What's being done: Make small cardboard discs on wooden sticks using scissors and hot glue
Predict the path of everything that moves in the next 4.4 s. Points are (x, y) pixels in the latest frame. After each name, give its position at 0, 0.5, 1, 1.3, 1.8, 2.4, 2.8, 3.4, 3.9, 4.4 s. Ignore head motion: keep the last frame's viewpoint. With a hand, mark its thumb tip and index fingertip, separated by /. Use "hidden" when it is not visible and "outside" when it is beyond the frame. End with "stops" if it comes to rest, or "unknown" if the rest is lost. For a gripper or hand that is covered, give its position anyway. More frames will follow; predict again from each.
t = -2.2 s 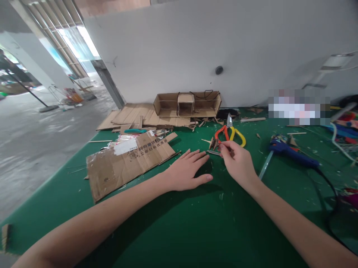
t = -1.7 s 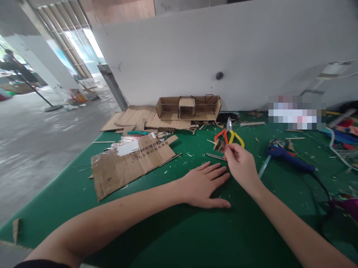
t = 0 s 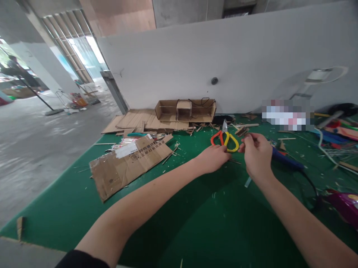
cardboard discs on a wooden stick: (242, 132) (234, 137) (228, 143) (220, 143) (238, 136) (231, 153) (223, 149) (221, 152) (220, 151) (222, 149)
left hand: (223, 158)/(225, 159) (193, 137)/(189, 135) (194, 156)/(194, 150) (201, 229)/(216, 211) (175, 146)/(175, 140) (175, 174)/(175, 162) (176, 150)/(175, 148) (179, 133)/(179, 135) (178, 134)/(178, 134) (189, 156)/(195, 156)
right hand: (246, 135)/(244, 137) (239, 138)/(237, 141) (231, 142)/(229, 145) (223, 145)/(221, 148) (243, 137)/(240, 141) (233, 151)/(230, 153) (227, 148)/(224, 153) (226, 150)/(223, 155) (225, 150)/(222, 155) (226, 149)/(224, 150)

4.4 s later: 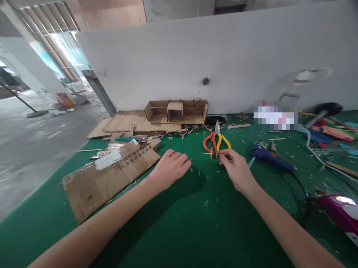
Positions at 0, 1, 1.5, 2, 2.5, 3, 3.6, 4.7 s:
cardboard discs on a wooden stick: (214, 153) (212, 154) (206, 158) (201, 161) (198, 163) (199, 163) (198, 163) (199, 166)
left hand: (180, 161)/(187, 161) (180, 143)/(178, 150) (187, 163)/(192, 143) (193, 163)/(198, 163) (191, 164)/(194, 168) (169, 139)/(171, 146) (197, 171)/(200, 161) (202, 174)/(203, 166)
right hand: (219, 153)/(217, 154) (217, 154)/(216, 160) (213, 157)/(213, 164) (208, 161)/(208, 170) (204, 163)/(204, 170) (203, 164)/(203, 165) (203, 165)/(203, 166) (199, 172)/(199, 166)

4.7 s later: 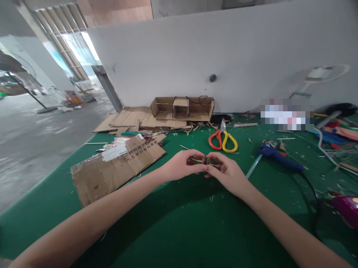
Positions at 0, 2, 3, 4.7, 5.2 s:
cardboard discs on a wooden stick: (205, 160) hidden hidden (191, 135) (191, 135)
large cardboard sheet with a tab: (116, 167) (150, 130) (188, 171) (183, 191) (189, 176)
left hand: (208, 168)/(209, 161) (115, 78)/(93, 37) (163, 138)/(165, 135) (182, 218)/(190, 189) (199, 202)/(196, 182)
right hand: (205, 166)/(204, 161) (207, 155)/(204, 150) (221, 139)/(225, 137) unknown

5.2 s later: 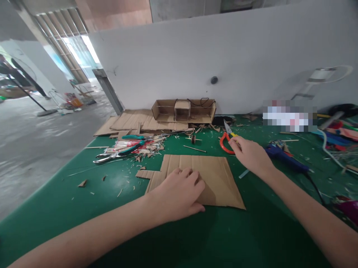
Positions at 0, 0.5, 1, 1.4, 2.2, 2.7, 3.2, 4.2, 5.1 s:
slim beige craft knife: hidden (206, 150) (197, 146) (205, 134) (218, 142) (218, 146) (226, 153) (220, 152) (226, 148)
small translucent knife cap: hidden (201, 149) (202, 139) (202, 132) (215, 139) (214, 143) (222, 150) hidden hidden
left hand: (205, 209)/(200, 187) (201, 157)/(203, 146) (195, 146)/(196, 147) (170, 132)/(168, 142) unknown
right hand: (232, 141)/(230, 143) (207, 152)/(204, 151) (199, 147)/(201, 150) (207, 136)/(213, 136) (220, 146)/(219, 149) (218, 149)/(219, 153) (227, 155)/(225, 154) (218, 151)/(219, 153) (223, 151)/(224, 148)

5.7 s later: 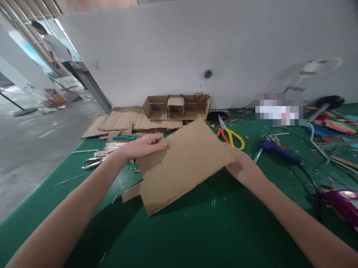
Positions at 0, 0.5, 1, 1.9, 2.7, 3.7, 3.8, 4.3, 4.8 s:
large cardboard sheet with a tab: (182, 164) (162, 109) (170, 125) (157, 118) (168, 124) (168, 125) (170, 125) (148, 110) (167, 132)
scissors with red and yellow handles: (228, 134) (224, 134) (236, 132) (235, 173) (229, 177) (226, 183) (228, 184) (233, 190) (239, 193)
slim beige craft knife: (226, 154) (230, 161) stops
left hand: (168, 145)/(163, 149) (148, 117)/(150, 116) (157, 125)/(156, 122) (143, 122)/(145, 118) (153, 127)/(152, 124) (153, 128)/(154, 125) (153, 127)/(154, 124) (132, 113)/(133, 112) (152, 124)/(149, 109)
right hand: (223, 155)/(218, 146) (230, 142)/(236, 141) (234, 136)/(238, 128) (229, 180)/(230, 180) (220, 181)/(229, 187) (230, 190)/(232, 194) (230, 192)/(235, 197) (223, 194)/(236, 204) (234, 207)/(242, 201)

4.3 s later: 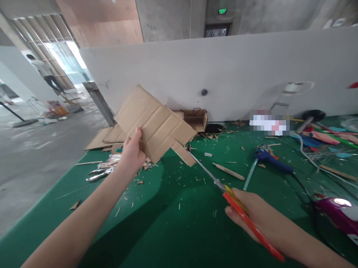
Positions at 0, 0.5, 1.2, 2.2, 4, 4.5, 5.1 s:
large cardboard sheet with a tab: (153, 125) (171, 145) (183, 146) (179, 145) (145, 150) (149, 157) (149, 157)
scissors with red and yellow handles: (232, 199) (238, 202) (235, 206) (233, 201) (250, 164) (238, 148) (237, 149)
slim beige craft knife: (229, 171) (229, 171) (229, 171) (229, 171) (229, 171) (229, 171) (217, 166)
small cardboard rectangle: hidden hidden hidden hidden (198, 222) (201, 231) (198, 184)
left hand: (140, 128)/(140, 126) (157, 138)/(155, 124) (173, 134)/(173, 124) (169, 136)/(169, 126) (142, 141)/(140, 130) (195, 229)/(213, 230) (200, 195)/(197, 192)
right hand: (224, 203)/(236, 213) (234, 215)/(241, 210) (231, 218)/(242, 216) (226, 211)/(240, 209) (250, 166)/(259, 171) (235, 148)/(246, 152) (221, 168)/(222, 169)

